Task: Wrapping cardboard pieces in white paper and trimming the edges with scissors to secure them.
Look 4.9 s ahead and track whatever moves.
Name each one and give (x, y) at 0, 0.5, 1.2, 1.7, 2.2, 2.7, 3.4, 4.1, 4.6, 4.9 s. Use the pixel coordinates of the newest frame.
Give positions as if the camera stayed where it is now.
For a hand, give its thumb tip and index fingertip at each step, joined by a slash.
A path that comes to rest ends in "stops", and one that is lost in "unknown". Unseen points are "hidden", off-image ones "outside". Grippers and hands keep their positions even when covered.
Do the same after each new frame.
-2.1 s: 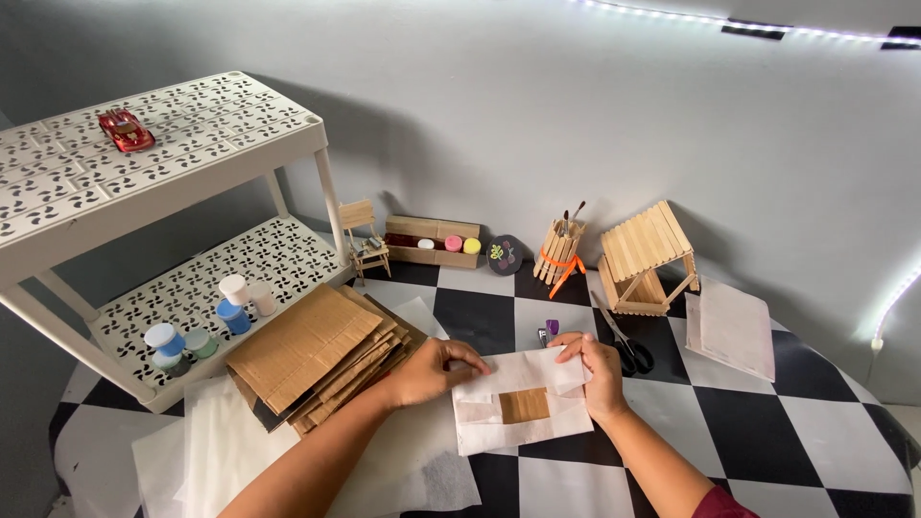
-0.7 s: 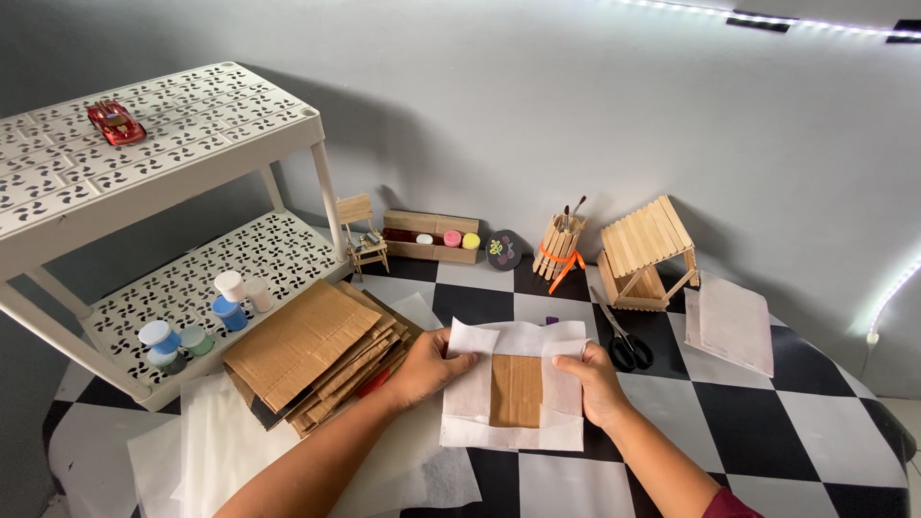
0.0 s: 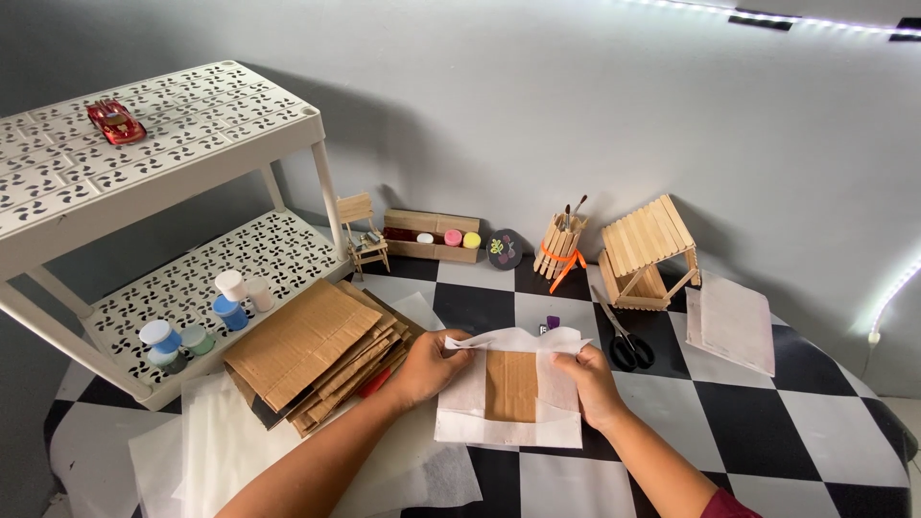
cardboard piece wrapped in white paper: (509, 388) (515, 386) (515, 389) (503, 398) (513, 392) (539, 444) (516, 427) (480, 289) (487, 286) (499, 299)
small purple stapler: (550, 325) (550, 325) (550, 325) (550, 325) (550, 325) (550, 325) (549, 329) (549, 332) (516, 375) (507, 375)
left hand: (476, 351)/(483, 344) (470, 354)/(479, 345) (478, 359)/(489, 348) (472, 350)/(481, 345) (473, 355)/(486, 353) (498, 390)/(504, 390) (494, 393)/(501, 379) (460, 315)/(449, 312) (471, 323)/(461, 320) (478, 335)/(476, 336)
right hand: (554, 360)/(554, 357) (560, 351)/(554, 342) (553, 352)/(556, 345) (575, 354)/(543, 360) (557, 354)/(559, 335) (546, 383)/(548, 337) (528, 339)/(529, 311) (541, 340)/(553, 340) (523, 343)/(506, 345) (511, 361)/(504, 348)

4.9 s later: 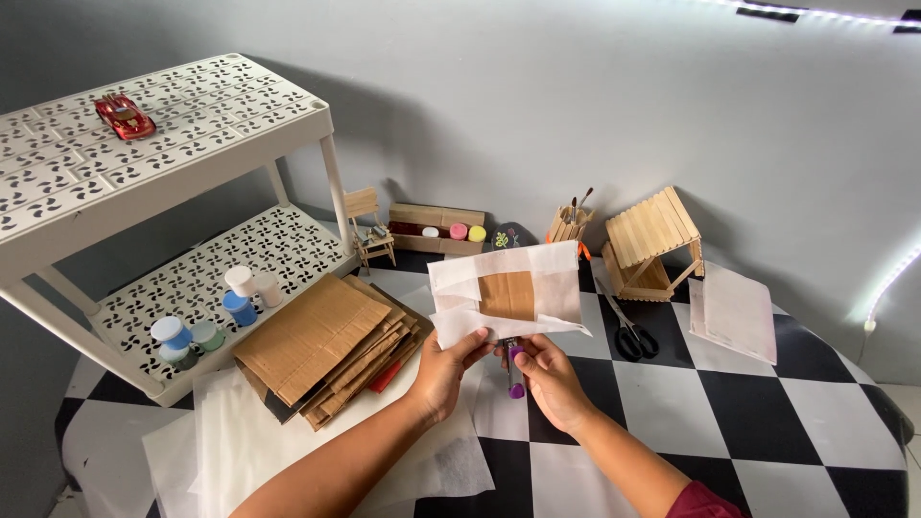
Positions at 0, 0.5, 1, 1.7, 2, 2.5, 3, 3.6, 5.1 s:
cardboard piece wrapped in white paper: (505, 294) (511, 303) (503, 293) (525, 311) (525, 311) (520, 308) (522, 310) (517, 309) (465, 303)
small purple stapler: (514, 368) (520, 367) (517, 367) (528, 371) (527, 372) (523, 374) (525, 372) (524, 372) (553, 361)
left hand: (484, 330)/(482, 331) (490, 337)/(485, 327) (483, 331)/(480, 325) (499, 346)/(496, 339) (502, 345)/(503, 346) (501, 342)/(501, 354) (503, 344)/(505, 353) (494, 343)/(493, 337) (508, 343)/(514, 333)
right hand: (517, 354)/(509, 341) (522, 349)/(513, 353) (502, 365)/(510, 349) (520, 350)/(510, 365) (519, 349)/(512, 367) (515, 352)/(505, 363) (518, 349)/(507, 367) (516, 352)/(509, 366) (524, 350)/(530, 350)

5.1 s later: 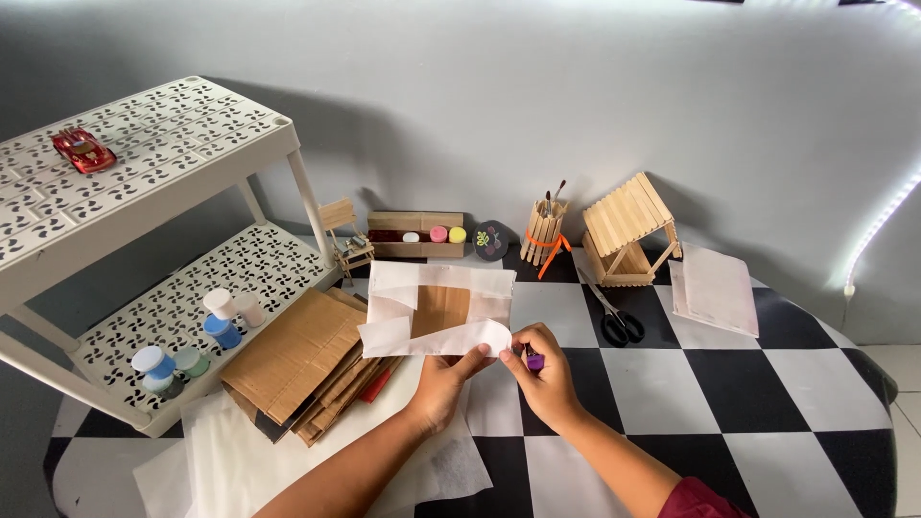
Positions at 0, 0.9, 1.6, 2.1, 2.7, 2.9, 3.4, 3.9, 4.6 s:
cardboard piece wrapped in white paper: (440, 309) (449, 309) (461, 312) (459, 316) (441, 317) (439, 318) (451, 324) stops
small purple stapler: (532, 360) (534, 371) (536, 371) (538, 365) (501, 385) (504, 384) (499, 380) stops
left hand: (486, 345)/(493, 334) (469, 335)/(484, 333) (474, 339)/(498, 350) (489, 346)/(477, 337) (471, 338)/(471, 327) (471, 338)/(472, 327) (483, 346)/(478, 329) (486, 351)/(481, 333) (483, 347)/(481, 347)
right hand: (503, 351)/(509, 350) (504, 351)/(513, 360) (515, 339)/(515, 357) (512, 340)/(518, 358) (487, 376)/(491, 334) (491, 374)/(491, 340) (495, 367)/(491, 343) stops

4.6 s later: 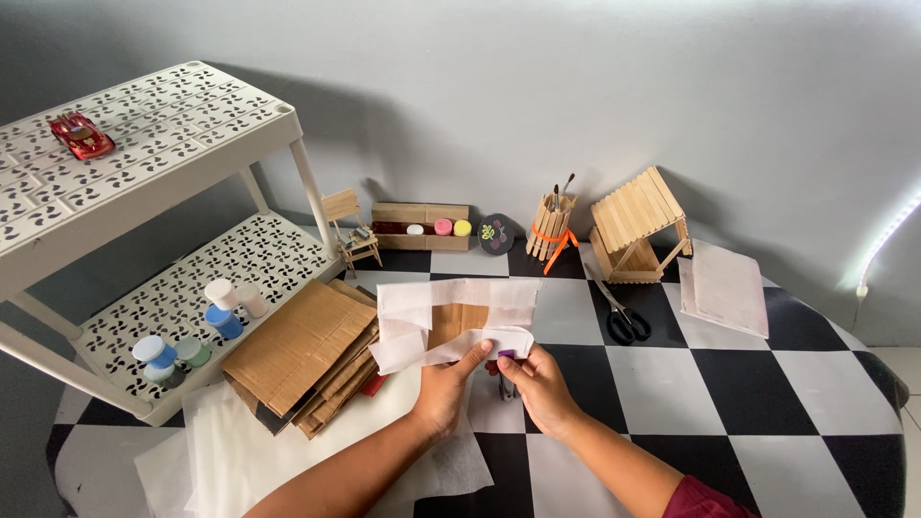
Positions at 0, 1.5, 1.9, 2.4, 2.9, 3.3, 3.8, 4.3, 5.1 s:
cardboard piece wrapped in white paper: (456, 322) (509, 283) (511, 285) (481, 255) (507, 275) (508, 276) (525, 291) (523, 292) (520, 300)
small purple stapler: (505, 371) (571, 347) (576, 345) (546, 346) (521, 360) (522, 360) (523, 360) (523, 359) (525, 346)
left hand: (489, 342)/(486, 341) (456, 311)/(462, 305) (453, 306)/(455, 301) (465, 319)/(462, 312) (490, 339)/(483, 335) (487, 342)/(483, 337) (496, 353)/(492, 340) (499, 352)/(493, 339) (463, 318)/(460, 318)
right hand: (501, 359)/(494, 338) (562, 312)/(563, 320) (566, 311)/(567, 319) (530, 336)/(534, 309) (505, 358)/(502, 340) (507, 357)/(502, 347) (504, 359)/(512, 367) (505, 360)/(514, 369) (516, 362)/(514, 331)

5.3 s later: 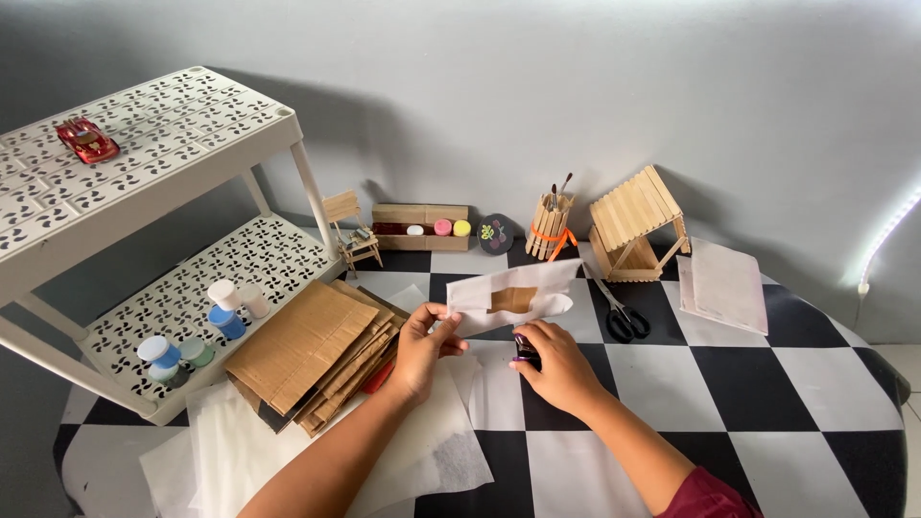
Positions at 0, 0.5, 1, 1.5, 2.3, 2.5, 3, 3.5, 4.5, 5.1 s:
cardboard piece wrapped in white paper: (512, 296) (499, 279) (510, 340) (501, 348) (502, 356) (499, 347) (484, 343) (493, 329) (499, 297) (508, 296)
small purple stapler: (525, 350) (533, 343) (551, 321) (568, 301) (588, 279) stops
left hand: (458, 317)/(453, 319) (442, 307)/(440, 311) (448, 328)/(443, 303) (460, 323)/(441, 291) (481, 329)/(473, 317) (480, 324)/(470, 313) (517, 401)/(536, 357) (489, 352)/(480, 297) (407, 242)/(408, 239) (500, 340)/(522, 313)
right hand: (516, 363)/(513, 333) (528, 350)/(537, 324) (547, 346)/(554, 320) (580, 324)/(585, 317) (580, 296)/(588, 296) (564, 304)/(543, 294) (520, 334)/(517, 319) (534, 325)/(531, 304) (539, 320)/(548, 284) (552, 303)/(557, 279)

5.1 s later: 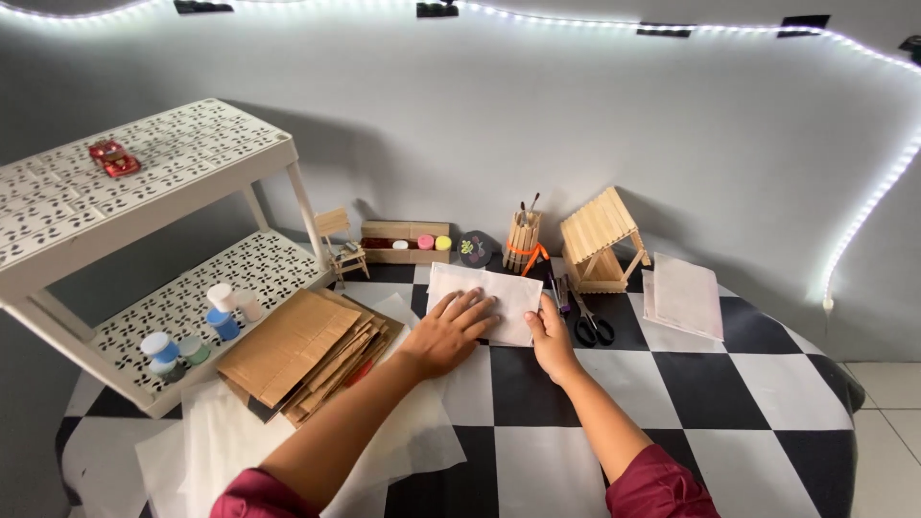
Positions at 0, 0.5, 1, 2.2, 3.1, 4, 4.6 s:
cardboard piece wrapped in white paper: (485, 304) (490, 304) (501, 310) (495, 312) (537, 300) (694, 282) (692, 279)
left hand: (476, 343)/(496, 317) (446, 305)/(433, 272) (460, 311)/(448, 295) (473, 345)/(490, 334) (506, 316)/(508, 297) (690, 344)/(701, 310) (672, 349)/(681, 308)
right hand: (527, 311)/(533, 289) (529, 313)/(539, 292) (505, 331)/(484, 309) (538, 325)/(560, 284) (584, 308)/(577, 293) (718, 324)/(721, 314) (691, 302)/(696, 286)

